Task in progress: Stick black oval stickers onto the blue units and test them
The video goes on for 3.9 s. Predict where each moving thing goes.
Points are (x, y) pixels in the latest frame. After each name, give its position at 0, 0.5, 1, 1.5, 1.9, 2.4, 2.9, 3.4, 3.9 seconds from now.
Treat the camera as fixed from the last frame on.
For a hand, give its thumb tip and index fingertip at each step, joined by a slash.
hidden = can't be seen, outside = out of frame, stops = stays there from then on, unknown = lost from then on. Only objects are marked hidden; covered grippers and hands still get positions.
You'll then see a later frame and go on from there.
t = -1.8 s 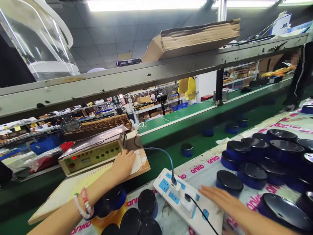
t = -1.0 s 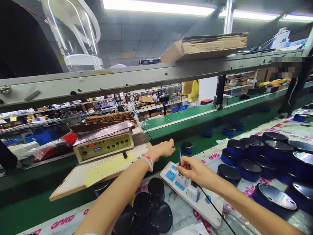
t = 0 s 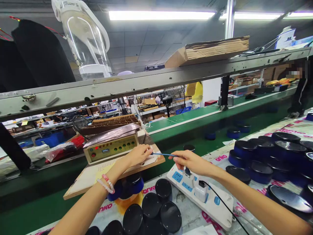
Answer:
blue test cable: (164, 155) (171, 157) (172, 157) (174, 151) (177, 148) (184, 151) (187, 152) (185, 147) (179, 152)
left hand: (153, 155)/(151, 153) (156, 159)/(154, 158) (155, 162)/(154, 159) (163, 157)/(162, 148) (169, 153)/(168, 144) (172, 156)/(171, 147) (178, 189)/(178, 186) (175, 198)/(175, 197) (155, 204)/(160, 204)
right hand: (173, 158)/(170, 162) (209, 185)/(194, 169) (238, 215)/(205, 176) (189, 173)/(191, 175) (187, 181)/(189, 177) (188, 181)/(190, 178) (181, 171)/(184, 172) (172, 139)/(169, 140) (162, 142)/(161, 145)

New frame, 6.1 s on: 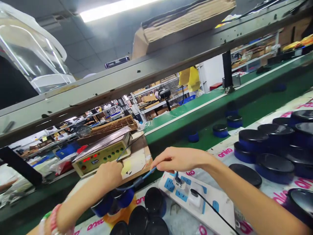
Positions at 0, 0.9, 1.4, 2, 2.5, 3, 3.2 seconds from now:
blue test cable: (142, 178) (149, 168) (135, 181) (138, 170) (140, 167) (126, 173) (138, 170)
left hand: (125, 171)/(121, 171) (106, 177)/(111, 172) (103, 182)/(112, 170) (113, 174)/(116, 164) (123, 169)/(124, 161) (103, 184)/(108, 180) (107, 175)/(107, 171)
right hand: (161, 167)/(151, 173) (123, 151)/(128, 156) (118, 141)/(121, 141) stops

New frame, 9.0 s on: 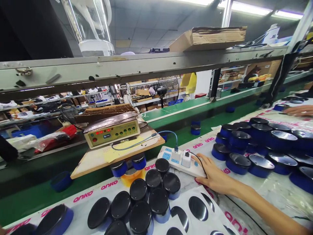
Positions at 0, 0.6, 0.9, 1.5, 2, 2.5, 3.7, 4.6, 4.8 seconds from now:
blue unit with black top: (99, 213) (99, 213) (99, 213) (100, 213) (95, 215) (99, 212) (71, 218) stops
blue unit with black top: (121, 206) (121, 206) (121, 206) hidden hidden (118, 207) (105, 216) (108, 203) (108, 203)
blue unit with black top: (141, 219) (141, 219) (127, 234) outside outside outside outside (114, 220) (112, 223)
right hand: (198, 177)/(192, 156) outside/(168, 222) (118, 218)/(110, 210) (95, 227)/(96, 199) (94, 231)/(91, 202) (118, 215)/(103, 212) (78, 230)/(84, 219) (157, 221)/(149, 192) (159, 223)/(150, 192)

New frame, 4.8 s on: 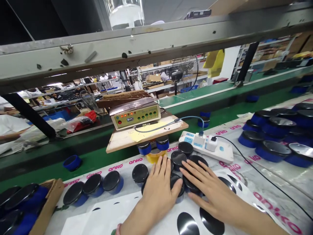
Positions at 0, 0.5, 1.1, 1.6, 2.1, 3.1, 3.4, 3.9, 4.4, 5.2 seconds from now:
blue unit with black top: (140, 174) (140, 174) (140, 174) (140, 174) (140, 174) (140, 174) (140, 174) (140, 174) (148, 170) (154, 171)
blue unit with black top: (149, 189) (149, 191) (149, 189) (150, 189) (150, 188) (153, 192) stops
blue unit with black top: (185, 149) (185, 149) (185, 147) (187, 147) (182, 154) (91, 205) (96, 205) stops
left hand: (181, 183)/(171, 161) (181, 181)/(169, 161) (181, 181)/(169, 160) (181, 181)/(169, 160) (180, 181)/(166, 157) (93, 171)/(93, 170) (88, 169)/(88, 162) outside/(168, 196) (158, 170)/(152, 163) (161, 170)/(158, 163)
right hand: (191, 194)/(180, 169) (195, 178)/(188, 159) (179, 161)/(171, 149) (190, 152)/(179, 147) (180, 162)/(171, 147) (86, 229)/(73, 230) (116, 192)/(109, 182) (210, 199)/(201, 174) (208, 164)/(197, 149) (195, 109)/(194, 106)

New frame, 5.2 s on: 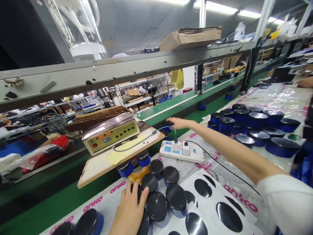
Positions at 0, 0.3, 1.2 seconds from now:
blue unit with black top: (167, 131) (165, 142) (156, 201)
left hand: (144, 190)/(141, 182) (144, 195)/(143, 184) outside/(141, 202)

